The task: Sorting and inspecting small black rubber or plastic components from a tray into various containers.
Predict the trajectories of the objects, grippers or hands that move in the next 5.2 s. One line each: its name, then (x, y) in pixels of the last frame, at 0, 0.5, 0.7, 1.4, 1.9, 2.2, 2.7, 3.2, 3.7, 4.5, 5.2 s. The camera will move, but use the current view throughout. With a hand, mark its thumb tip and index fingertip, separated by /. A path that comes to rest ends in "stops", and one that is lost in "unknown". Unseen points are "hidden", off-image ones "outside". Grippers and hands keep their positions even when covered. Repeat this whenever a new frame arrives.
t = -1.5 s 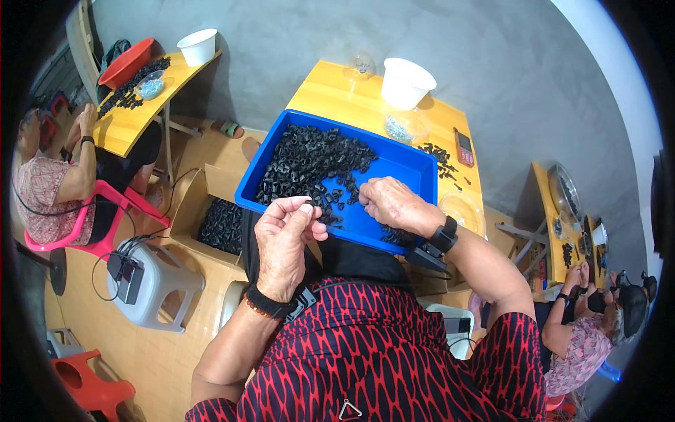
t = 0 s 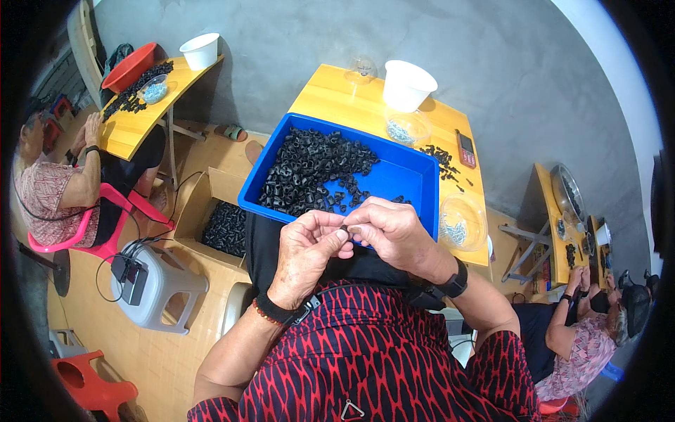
small black plastic clip: (345, 230) (345, 229) (346, 227) (346, 227) (337, 220) (224, 181) hidden hidden hidden hidden hidden
small black plastic piece: hidden hidden hidden hidden hidden hidden hidden (384, 183) (445, 161) hidden hidden
small black plastic clip: hidden hidden hidden hidden hidden hidden hidden hidden hidden (345, 195) (347, 235)
left hand: (344, 231)/(345, 223) (339, 229)/(341, 223) (339, 228)/(341, 224) (342, 232)/(343, 229) (330, 224)/(330, 217) (228, 187)/(221, 186) (201, 207)/(191, 212) (211, 205)/(199, 205) (216, 205)/(205, 205) (215, 199)/(207, 197) (344, 236)/(334, 234)
right hand: (356, 227)/(350, 223) (356, 236)/(347, 222) (353, 242)/(352, 215) (342, 240)/(352, 223) (336, 233)/(339, 208) (376, 198)/(371, 192) (364, 206)/(364, 203) (390, 184)/(390, 186) (447, 155)/(447, 161) (355, 199)/(350, 191) (359, 239)/(359, 233)

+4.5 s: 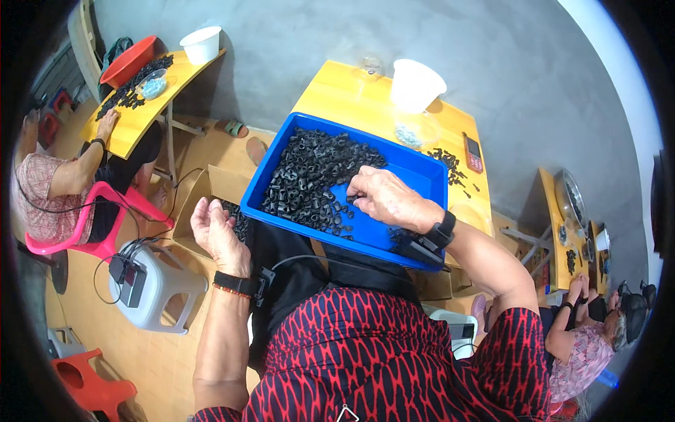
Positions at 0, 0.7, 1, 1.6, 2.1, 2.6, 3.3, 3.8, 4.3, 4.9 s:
small black plastic clip: (351, 199) (354, 245) (361, 258) (349, 246) (349, 247) (347, 244) (354, 245) (359, 248) stops
small silver screw: hidden hidden hidden hidden hidden (471, 193) (433, 234) (406, 245) (417, 241) (418, 241)
left hand: (215, 201)/(207, 198) (351, 246)/(341, 244) (361, 261)/(347, 252) (347, 248)/(348, 236) stops
right hand: (362, 204)/(356, 195) (367, 250)/(367, 244) (370, 262)/(373, 260) (463, 217)/(462, 214) (451, 226)/(449, 224) (461, 220)/(461, 217) (436, 234)/(435, 224) (413, 246)/(414, 240) (420, 243)/(421, 232) (426, 241)/(423, 234)

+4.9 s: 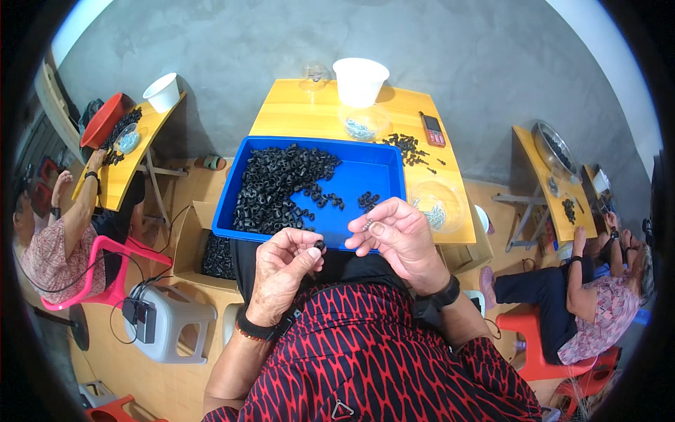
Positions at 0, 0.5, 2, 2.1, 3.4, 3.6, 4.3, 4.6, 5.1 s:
small black plastic clip: (320, 247) (320, 247) (330, 250) (329, 251) (326, 249) (325, 249) (320, 245) (305, 235) (262, 217)
small silver screw: (367, 226) (366, 228) (338, 247) (337, 248) (331, 245) (329, 244) hidden hidden hidden
left hand: (319, 250)/(316, 240) (319, 250)/(316, 241) (326, 254)/(324, 247) (326, 254)/(324, 247) (320, 251)/(318, 247) (320, 250)/(317, 246) (314, 247)/(313, 241) (297, 237)/(296, 228) (257, 221)/(257, 212)
right hand: (375, 224)/(372, 218) (367, 231)/(366, 222) (345, 247)/(338, 228) (344, 247)/(336, 230) (337, 249)/(330, 234) (337, 246)/(331, 231) (336, 243)/(331, 229) (331, 235)/(321, 227) (320, 216)/(313, 212)

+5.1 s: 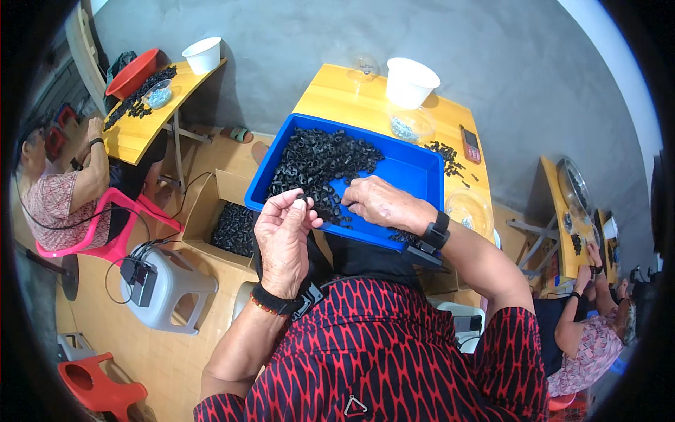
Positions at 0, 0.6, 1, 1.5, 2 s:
small black plastic clip: (303, 197) (310, 201) (343, 217) stops
left hand: (298, 200)/(298, 192) (307, 203)/(306, 194) (339, 221)/(339, 211) stops

